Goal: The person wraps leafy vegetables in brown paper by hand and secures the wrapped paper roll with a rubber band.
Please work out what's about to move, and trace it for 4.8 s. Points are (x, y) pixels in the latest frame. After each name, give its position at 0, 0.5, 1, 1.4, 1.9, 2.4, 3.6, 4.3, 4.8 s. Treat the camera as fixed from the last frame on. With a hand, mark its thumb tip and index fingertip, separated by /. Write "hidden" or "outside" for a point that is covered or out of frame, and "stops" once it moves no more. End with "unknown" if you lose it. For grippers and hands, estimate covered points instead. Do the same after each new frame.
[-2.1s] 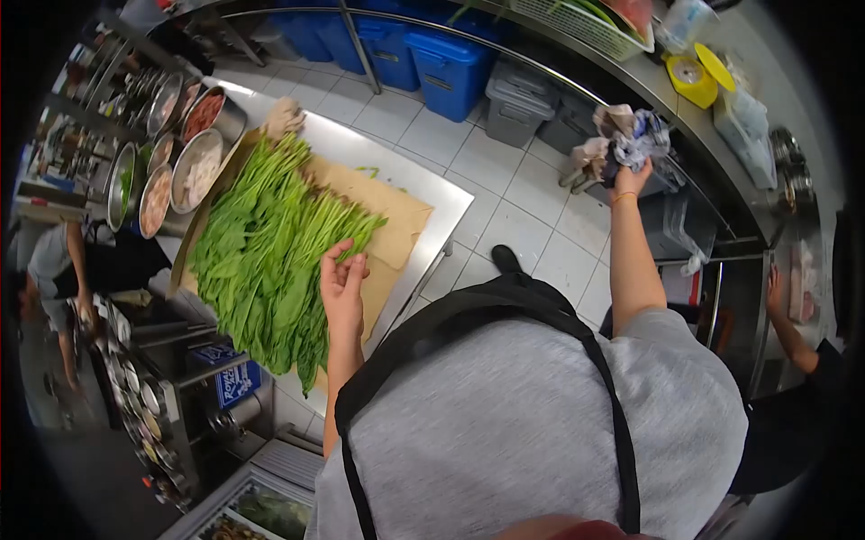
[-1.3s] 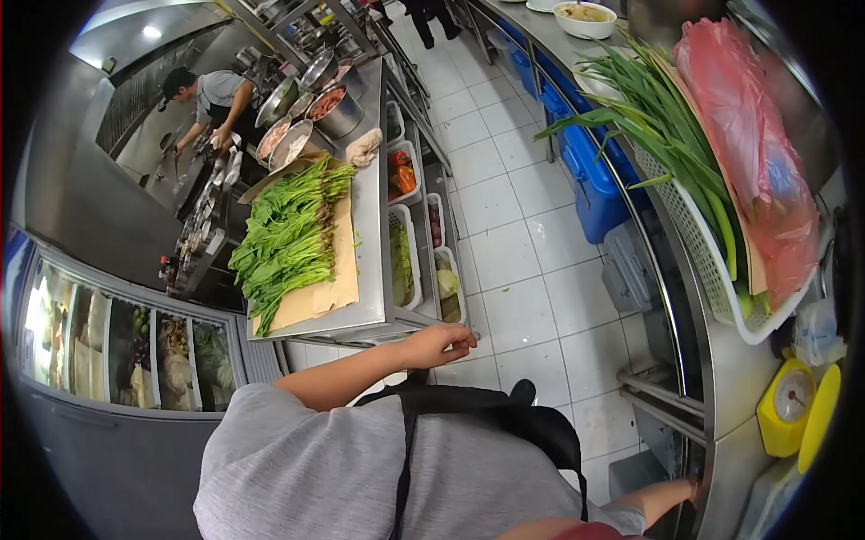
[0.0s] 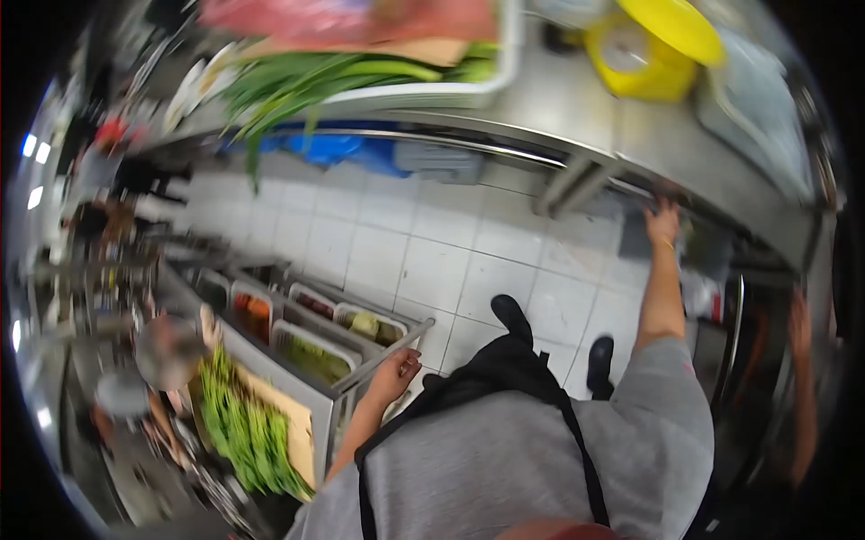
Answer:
left hand: (418, 366)/(416, 357) (405, 403)/(403, 390) (406, 401)/(404, 389) (408, 412)/(402, 406) (413, 419)/(408, 417) (416, 408)/(411, 405) (417, 442)/(416, 440) (378, 471)/(379, 469) (386, 465)/(387, 464)
right hand: (645, 207)/(659, 199) (564, 416)/(571, 413) (579, 303)/(586, 297) (630, 193)/(644, 182) (646, 193)/(658, 191) (687, 192)/(695, 199) (441, 264)/(443, 261) (286, 388)/(285, 383) (241, 356)/(240, 351)

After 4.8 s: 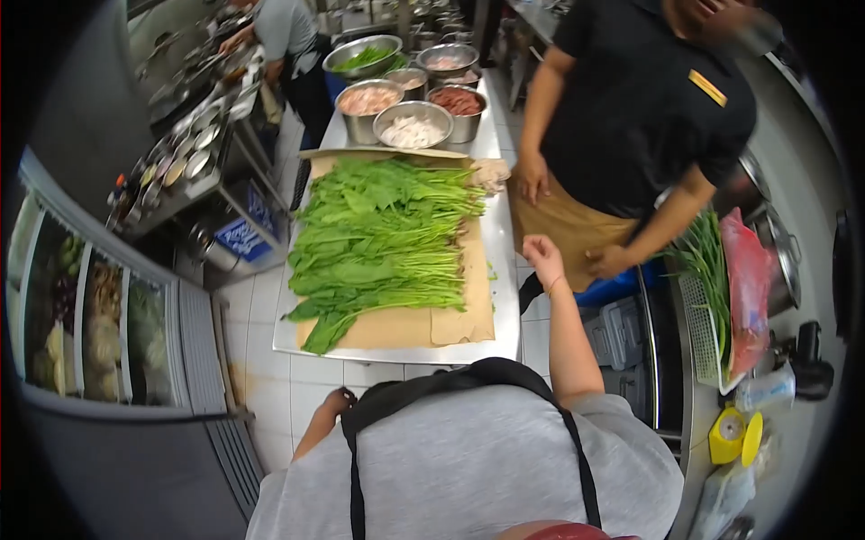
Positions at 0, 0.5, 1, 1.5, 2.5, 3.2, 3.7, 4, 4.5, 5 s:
beige wiping cloth: (489, 174) (487, 172) (497, 195) (507, 281) (499, 239) (499, 239) (513, 197) (498, 127) (475, 154) (475, 154)
left hand: (356, 399)/(351, 397) (330, 389)/(326, 387) (326, 397)/(323, 396) (322, 366)/(319, 366) unknown
right hand: (524, 244)/(524, 240) (488, 177)/(484, 150) (494, 208)/(493, 191) (500, 300)/(505, 279) (488, 257)/(499, 245) (489, 259)/(498, 246) (518, 197)/(524, 184) (506, 135)/(509, 118) (486, 254)/(493, 236) (486, 261)/(488, 253)

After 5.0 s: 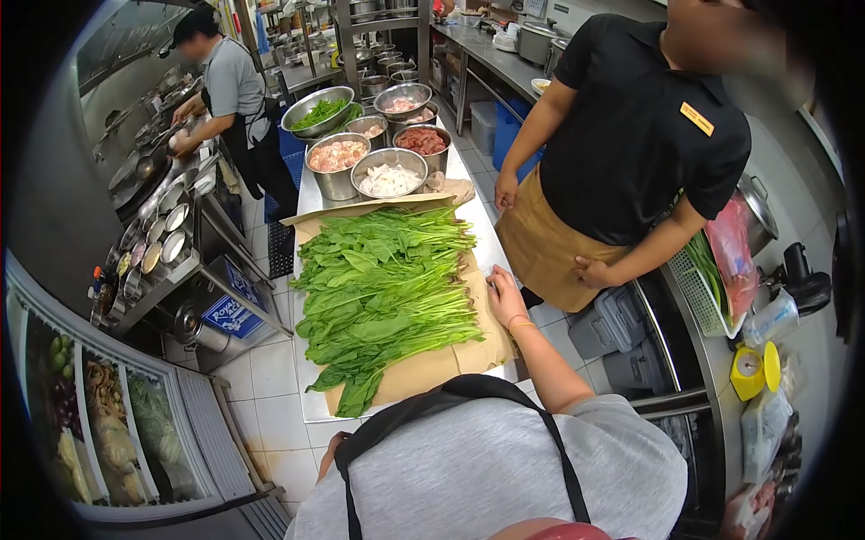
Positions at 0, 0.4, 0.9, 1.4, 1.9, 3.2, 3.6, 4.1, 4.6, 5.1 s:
bunch of leafy greens: (385, 294) (385, 294) (385, 294) (385, 294) (385, 294) (385, 294) (385, 294) (380, 288) (369, 294) (369, 302)
right hand: (490, 288)/(490, 281) (491, 288)/(490, 280) (490, 288)/(490, 281) (489, 288)/(490, 281) (483, 116)/(474, 85) (491, 282)/(490, 269) (490, 283)/(490, 270) (439, 262)/(436, 247) (363, 224)/(367, 208) (347, 242)/(376, 235)

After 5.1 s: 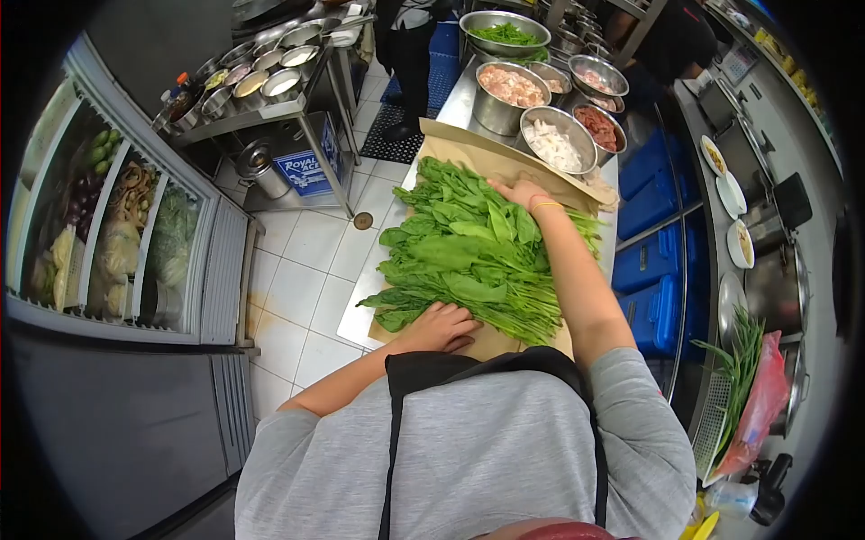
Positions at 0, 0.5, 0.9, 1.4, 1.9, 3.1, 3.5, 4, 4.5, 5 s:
bunch of leafy greens: (473, 254) (475, 274) (478, 276) (478, 284) (488, 283) (488, 280) (492, 288) (492, 288) (490, 283) (476, 274)
brown wrapping paper: (493, 165) (493, 165) (523, 187) (525, 201) (550, 201) (543, 186) (548, 199) stops
left hand: (471, 341)/(481, 324) (462, 183)/(459, 163) (458, 151)/(429, 131) (477, 109)/(471, 111) (512, 162)/(524, 127) (556, 115)/(545, 107) (527, 175)/(553, 144) (398, 253)/(378, 213) (421, 219)/(432, 206) (401, 197)/(405, 188)
right hand: (488, 182)/(513, 190) (485, 205)/(502, 210) (486, 211)/(499, 212) (481, 244)/(490, 245) (502, 233)/(509, 230) (502, 233)/(516, 238) (576, 240)/(580, 224) (622, 330)/(625, 321) (634, 284)/(610, 268) (636, 280)/(624, 272)

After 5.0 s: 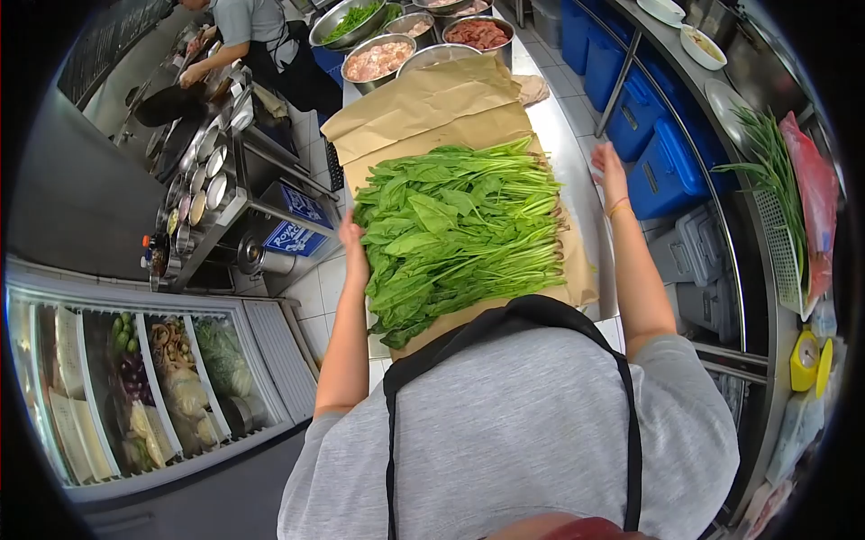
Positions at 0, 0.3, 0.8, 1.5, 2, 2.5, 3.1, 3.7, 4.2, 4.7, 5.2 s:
bunch of leafy greens: (457, 236) (466, 237) (471, 242) (472, 229) (472, 228) (475, 226) (475, 229) (485, 232) (487, 234) (488, 236) (475, 245)
left hand: (338, 221)/(344, 209) (446, 167)/(427, 124) (496, 193)/(478, 162) (494, 179)/(473, 154) (495, 173)/(480, 164) (497, 173)/(472, 168) (485, 178)/(470, 177) (492, 185)/(487, 166) (488, 191)/(465, 152) (484, 189)/(460, 153) (451, 314)/(423, 276)
right hand: (601, 146)/(588, 146) (567, 230)/(569, 216) (567, 232)/(565, 212) (546, 290)/(556, 236) (550, 277)/(552, 233) (549, 289)/(544, 251) (554, 283)/(547, 243) (577, 254)/(583, 217) (579, 240)/(581, 212) (584, 232)/(589, 207) (580, 289)/(580, 244)

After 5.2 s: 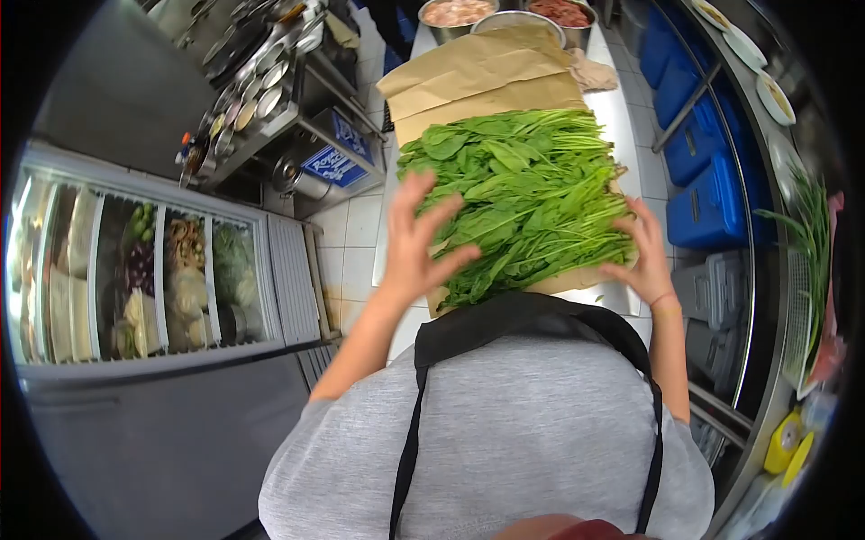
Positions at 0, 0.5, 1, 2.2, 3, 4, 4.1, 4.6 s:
bunch of leafy greens: (514, 200) (505, 195) (511, 200) (511, 174) (501, 202) (502, 177) (499, 173) (499, 163)
brown wrapping paper: (487, 92) (485, 96) (488, 91) (498, 87) (515, 228) (511, 215) (514, 213) (514, 207)
left hand: (474, 250)/(459, 200) (545, 304)/(548, 285) (528, 311)/(533, 290) (498, 254)/(528, 219) (472, 263)/(497, 238) (502, 259)/(540, 192) (502, 259)/(541, 192) (496, 241)/(533, 177)
right hand: (604, 271)/(616, 225) (573, 262)/(572, 236) (570, 287)/(572, 246) (558, 243)/(560, 233) (552, 304)/(521, 248) (534, 166)/(533, 159) (536, 144)/(530, 121) (544, 265)/(525, 179)

